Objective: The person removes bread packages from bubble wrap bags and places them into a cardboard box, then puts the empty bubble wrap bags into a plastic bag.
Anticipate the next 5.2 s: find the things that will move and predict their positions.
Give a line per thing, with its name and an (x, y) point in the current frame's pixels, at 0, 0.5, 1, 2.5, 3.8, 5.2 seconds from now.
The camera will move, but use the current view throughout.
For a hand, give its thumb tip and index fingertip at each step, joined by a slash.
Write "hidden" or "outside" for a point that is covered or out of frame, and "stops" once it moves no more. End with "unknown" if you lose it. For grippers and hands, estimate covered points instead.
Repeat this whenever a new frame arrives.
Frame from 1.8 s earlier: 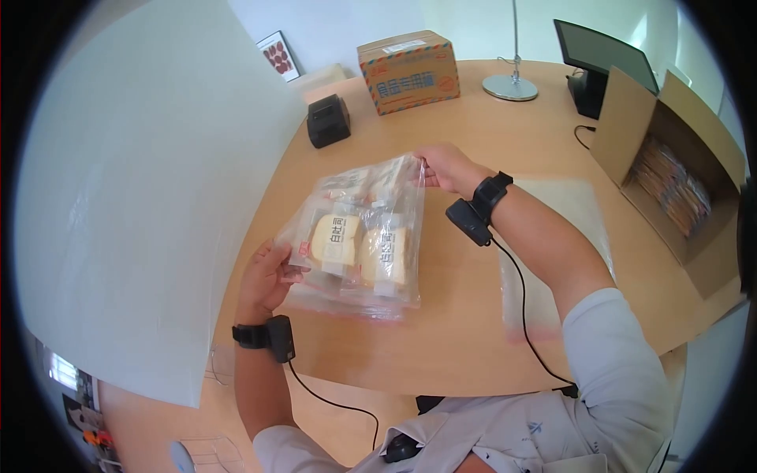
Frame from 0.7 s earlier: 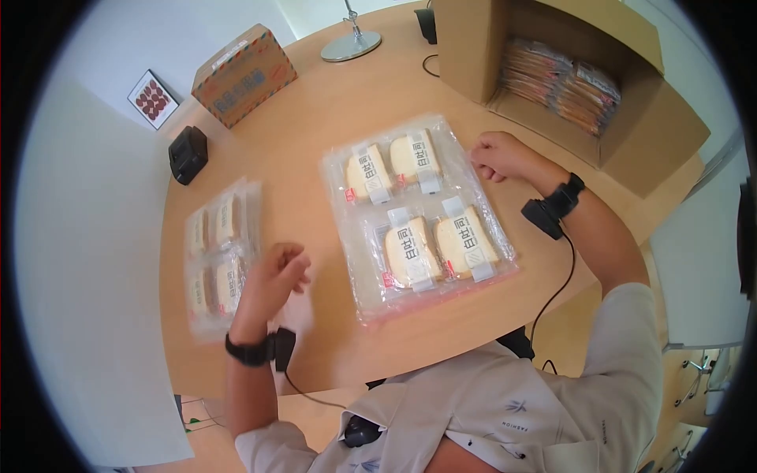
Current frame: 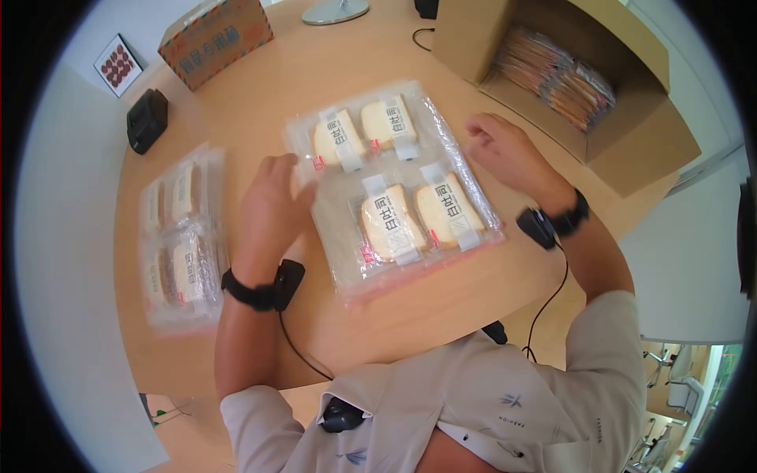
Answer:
wrapped white toast slice: (389, 223) (389, 223) (389, 223) (459, 306) (570, 37) (546, 37)
left hand: (312, 187)/(297, 160) (357, 272)/(357, 250) (360, 266)/(367, 251) (375, 231)/(368, 206) (383, 230)/(391, 223) (391, 226)/(392, 224)
right hand: (468, 146)/(471, 135) (450, 306)/(445, 293) (421, 336)/(418, 326) (484, 341)/(471, 340) (588, 48)/(584, 46) (446, 303)/(436, 263)

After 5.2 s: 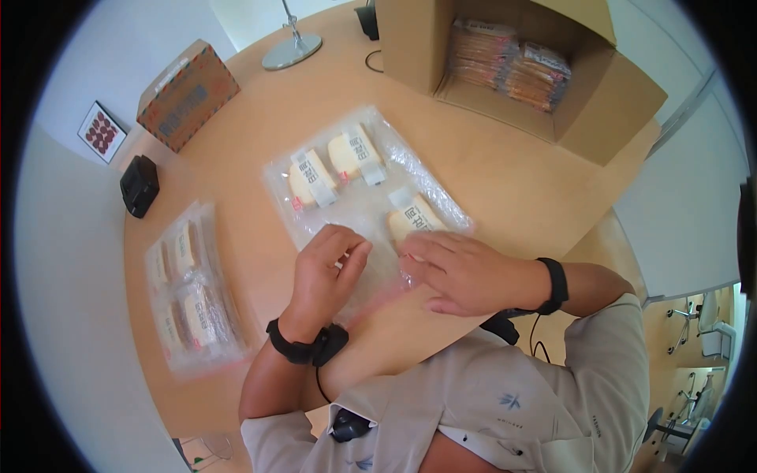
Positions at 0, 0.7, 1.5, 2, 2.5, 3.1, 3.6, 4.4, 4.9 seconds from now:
clear plastic bag with pink strip: (363, 210) (370, 207) (371, 203) (371, 203) (371, 203) (371, 203) (373, 207) (356, 203) (346, 206)
wrapped white toast slice: (416, 222) (505, 263) (549, 45) stops
left hand: (362, 247)/(362, 245) (369, 256)/(367, 252) (368, 256)/(366, 255) (370, 256)/(367, 254) (371, 255)/(368, 254) (388, 286)/(387, 269) (369, 277)/(370, 266) (344, 230)/(342, 226) (346, 232)/(337, 217)
right hand: (429, 308)/(410, 273) (528, 296)/(521, 282) (563, 46)/(560, 39) (549, 71)/(554, 67) (545, 65)/(544, 51) (530, 82)/(523, 60) (461, 207)/(448, 193) (377, 283)/(368, 268) (333, 224)/(325, 206)

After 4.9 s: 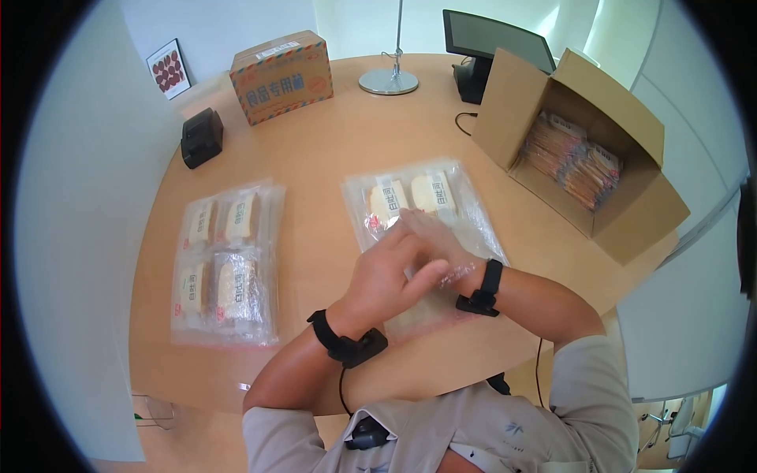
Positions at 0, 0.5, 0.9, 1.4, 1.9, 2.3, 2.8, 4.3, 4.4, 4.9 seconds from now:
wrapped white toast slice: (388, 201) (406, 228) (447, 302) (502, 339) (587, 148) (567, 117) (565, 121) stops
left hand: (432, 260)/(427, 247) (400, 244)/(379, 220) (397, 264)/(386, 239) (396, 267)/(389, 239) (394, 270)/(390, 240) (398, 270)/(392, 241) (400, 270)/(392, 240) (443, 323)/(441, 293) (440, 322)/(441, 296) (439, 293)/(439, 287)
right hand: (403, 251)/(401, 233) (431, 281)/(426, 263) (480, 356)/(473, 329) (530, 362)/(530, 350) (609, 158)/(608, 152) (581, 120)/(582, 125) (584, 133)/(588, 132) (518, 314)/(515, 304) (516, 314)/(513, 303) (510, 336)/(503, 326)

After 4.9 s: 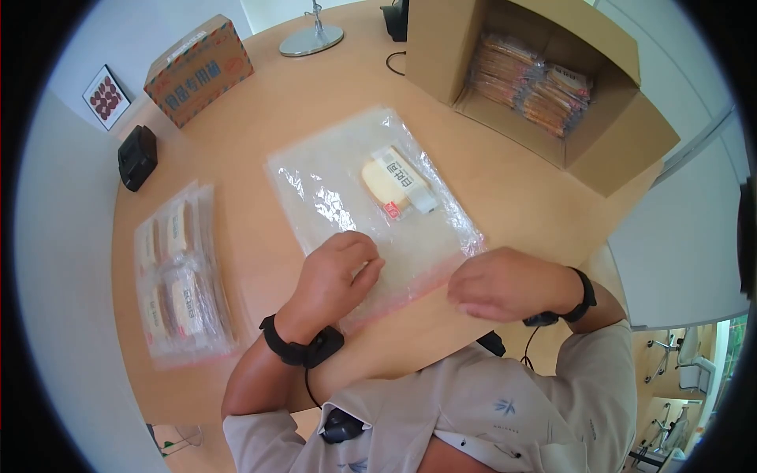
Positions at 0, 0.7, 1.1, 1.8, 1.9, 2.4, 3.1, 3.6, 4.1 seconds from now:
wrapped white toast slice: (396, 182) (388, 175) (393, 193) (481, 302) (486, 298) (410, 287) (538, 95) (572, 94) (574, 86)
left hand: (376, 269)/(374, 262) (379, 252)/(378, 248) (351, 243)/(339, 217) (366, 275)/(359, 234) (369, 285)/(365, 242) (399, 326)/(389, 278) (379, 262)/(382, 237) (381, 264)/(385, 253) (380, 267)/(384, 257)
right hand: (469, 305)/(459, 295) (391, 246)/(388, 198) (403, 268)/(397, 223) (503, 329)/(498, 317) (508, 327)/(507, 312) (458, 275)/(439, 239) (544, 121)/(534, 125) (564, 102)/(558, 105) (572, 92)/(568, 96)

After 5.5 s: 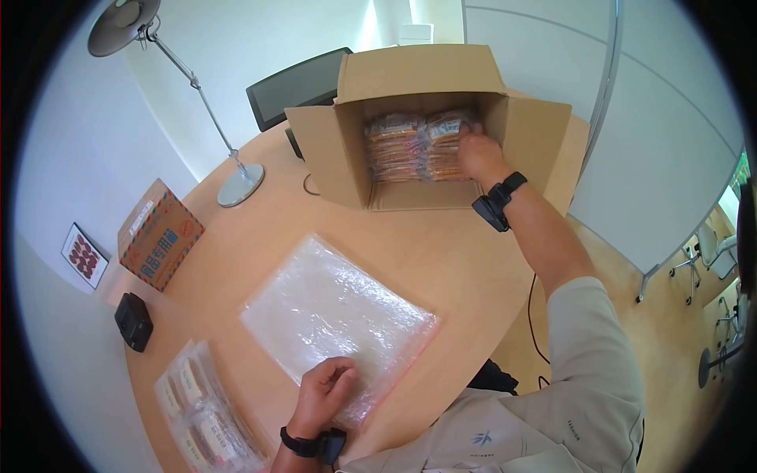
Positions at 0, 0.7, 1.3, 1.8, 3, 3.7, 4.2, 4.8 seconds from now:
clear plastic bag with pink strip: (336, 326) (336, 326) (336, 326) (336, 326) (336, 326) (330, 327) (348, 335) (363, 324)
left hand: (352, 374)/(353, 366) (350, 372)/(352, 366) (349, 373)/(351, 366) (351, 372)/(352, 365) (337, 367)/(339, 363) (284, 362)/(269, 355) (297, 363)/(286, 369) (310, 354)/(296, 356)
right hand: (463, 150)/(467, 128) (451, 157)/(464, 124) (451, 148)/(465, 125) (453, 169)/(450, 154) (423, 231)/(422, 232) (401, 284)/(401, 280) (411, 295)/(410, 295) (430, 280)/(428, 288)

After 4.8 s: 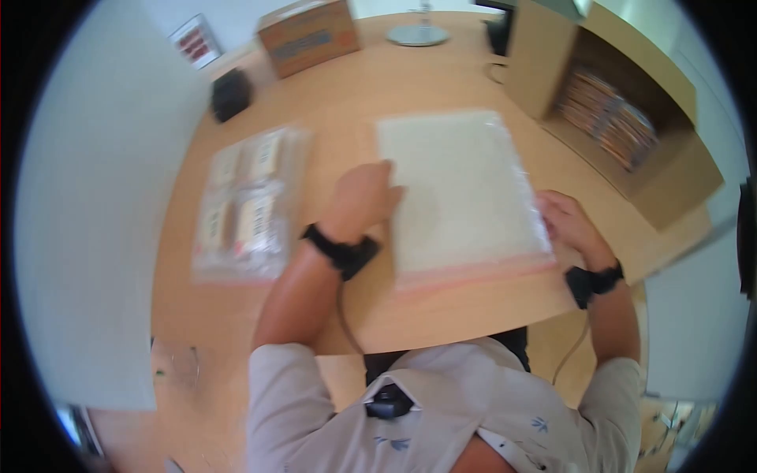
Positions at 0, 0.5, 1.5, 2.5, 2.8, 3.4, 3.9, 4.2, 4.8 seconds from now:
clear bag of four toast slices: (248, 203) (248, 203) (256, 210) (257, 211) (250, 207) (256, 199) (260, 194) (304, 205) (280, 209)
left hand: (398, 187)/(383, 182) (204, 226)/(193, 222) (179, 257)/(184, 261) (186, 250)/(190, 260) (173, 245)/(183, 250) (152, 237)/(160, 239) (175, 240)/(185, 240) (196, 277)/(203, 267) (236, 245)/(243, 228)
right hand: (538, 202)/(530, 209) (563, 184)/(557, 182) (298, 132)/(307, 137) (290, 130)/(297, 138) (290, 121)/(294, 126) (304, 83)/(301, 90) (317, 82)/(314, 91) (344, 121)/(351, 126) (359, 238)/(364, 218)

